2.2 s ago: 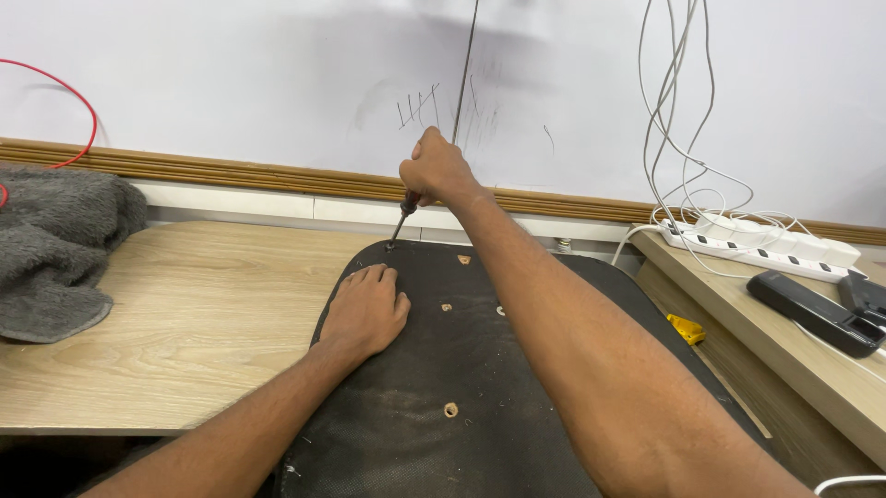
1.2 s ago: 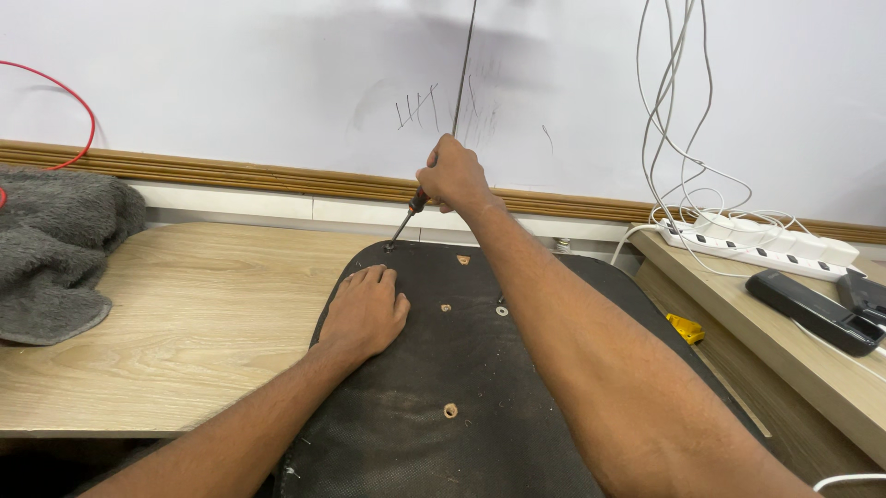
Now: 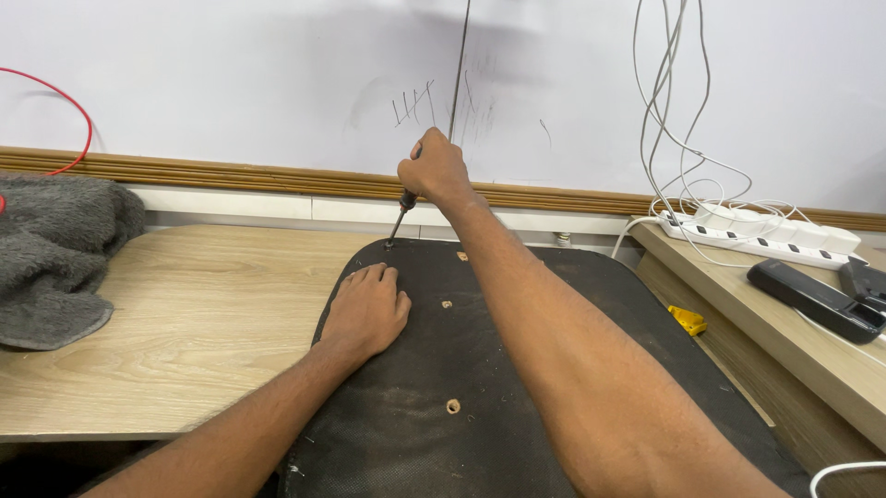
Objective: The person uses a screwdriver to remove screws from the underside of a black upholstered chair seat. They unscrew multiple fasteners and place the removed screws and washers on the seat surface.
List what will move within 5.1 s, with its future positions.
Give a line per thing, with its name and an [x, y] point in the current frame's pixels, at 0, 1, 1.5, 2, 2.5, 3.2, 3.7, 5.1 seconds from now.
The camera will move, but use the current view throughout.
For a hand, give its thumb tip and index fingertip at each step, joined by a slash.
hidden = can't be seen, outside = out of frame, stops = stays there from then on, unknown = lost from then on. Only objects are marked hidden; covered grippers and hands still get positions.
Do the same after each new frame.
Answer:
screwdriver with dark handle: [408, 199] [407, 197] [407, 197] [403, 198] [405, 197] [409, 197] [406, 195] [377, 190]
left hand: [401, 293]/[388, 276] [400, 294]/[387, 280] [401, 294]/[388, 280] [398, 294]/[387, 278] [400, 292]/[388, 275] [401, 291]/[389, 273] [401, 292]/[389, 273] [378, 208]/[372, 204]
right hand: [414, 165]/[420, 156] [411, 165]/[415, 159] [415, 160]/[415, 158] [406, 162]/[406, 156] [406, 164]/[415, 147] [402, 151]/[420, 156] [411, 161]/[419, 152] [368, 187]/[381, 167]

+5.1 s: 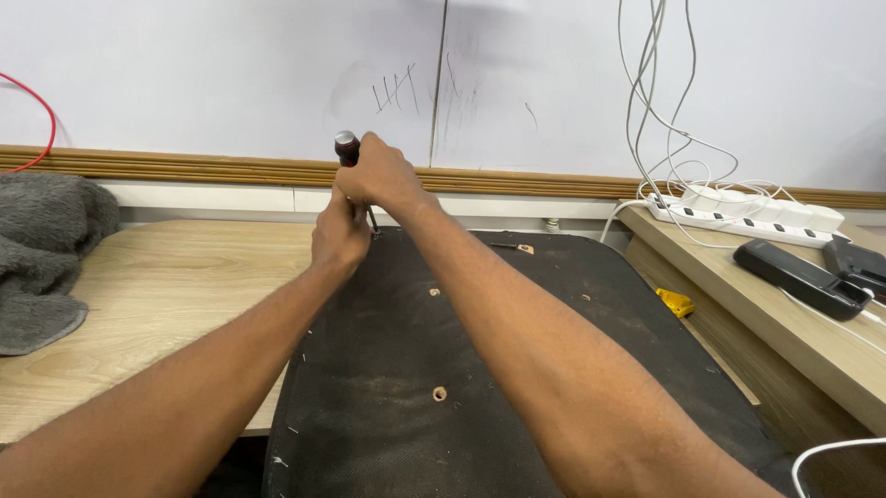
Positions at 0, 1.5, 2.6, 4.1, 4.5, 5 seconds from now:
screwdriver with dark handle: [359, 181] [384, 183] stops
left hand: [360, 200]/[355, 195] [378, 273]/[369, 256] stops
right hand: [349, 178]/[362, 157] [385, 148]/[389, 134] [387, 148]/[408, 142] stops

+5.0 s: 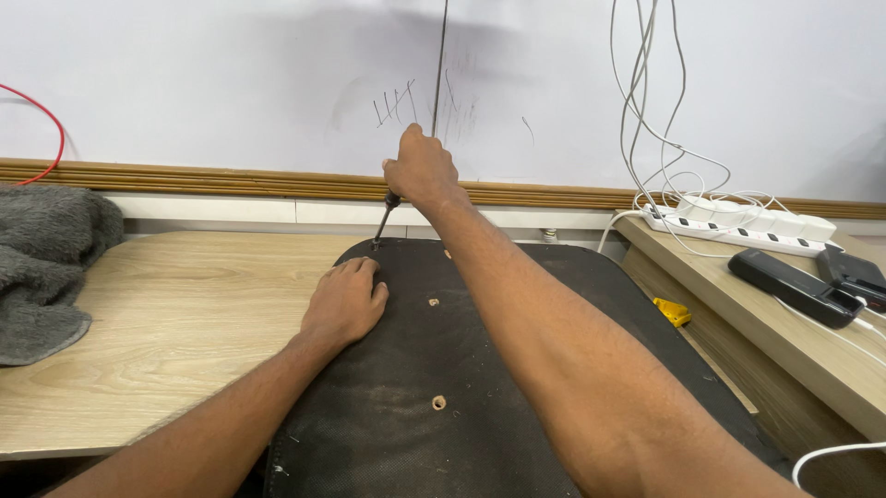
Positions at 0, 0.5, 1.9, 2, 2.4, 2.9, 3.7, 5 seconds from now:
right hand: [389, 165]/[410, 151] [398, 166]/[407, 152] [402, 170]/[405, 160] [404, 176]/[396, 162] [388, 156]/[417, 164] [396, 166]/[419, 163] [407, 169]/[412, 157] [401, 169]/[427, 158]

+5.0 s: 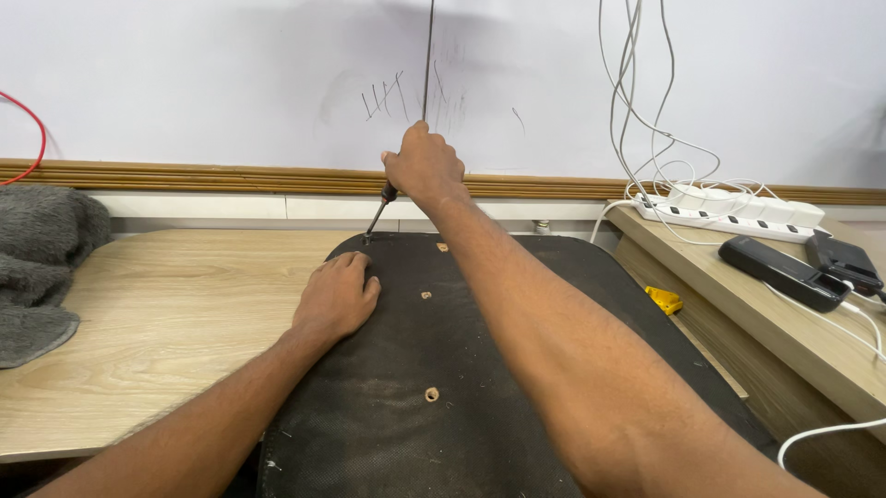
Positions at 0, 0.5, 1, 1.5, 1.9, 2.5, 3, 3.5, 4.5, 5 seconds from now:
right hand: [391, 161]/[417, 149] [384, 158]/[408, 144] [388, 162]/[401, 144] [385, 160]/[392, 140] [391, 164]/[396, 144] [381, 159]/[402, 146] [394, 162]/[394, 149] [392, 156]/[395, 135] [380, 155]/[395, 130] [385, 158]/[388, 145]

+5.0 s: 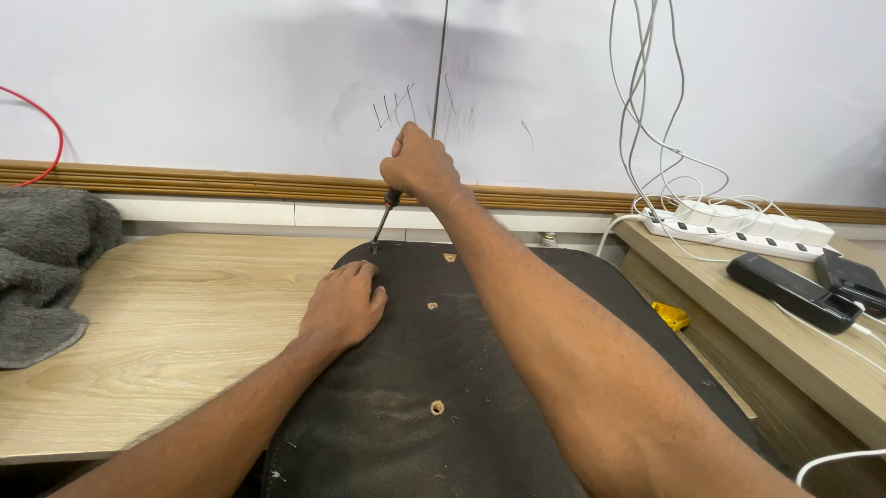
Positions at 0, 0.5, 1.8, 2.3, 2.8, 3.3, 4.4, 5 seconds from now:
right hand: [396, 168]/[399, 155] [392, 159]/[417, 151] [400, 163]/[406, 152] [399, 160]/[405, 148] [402, 146]/[402, 151] [405, 157]/[408, 144] [386, 163]/[408, 152] [392, 158]/[408, 154]

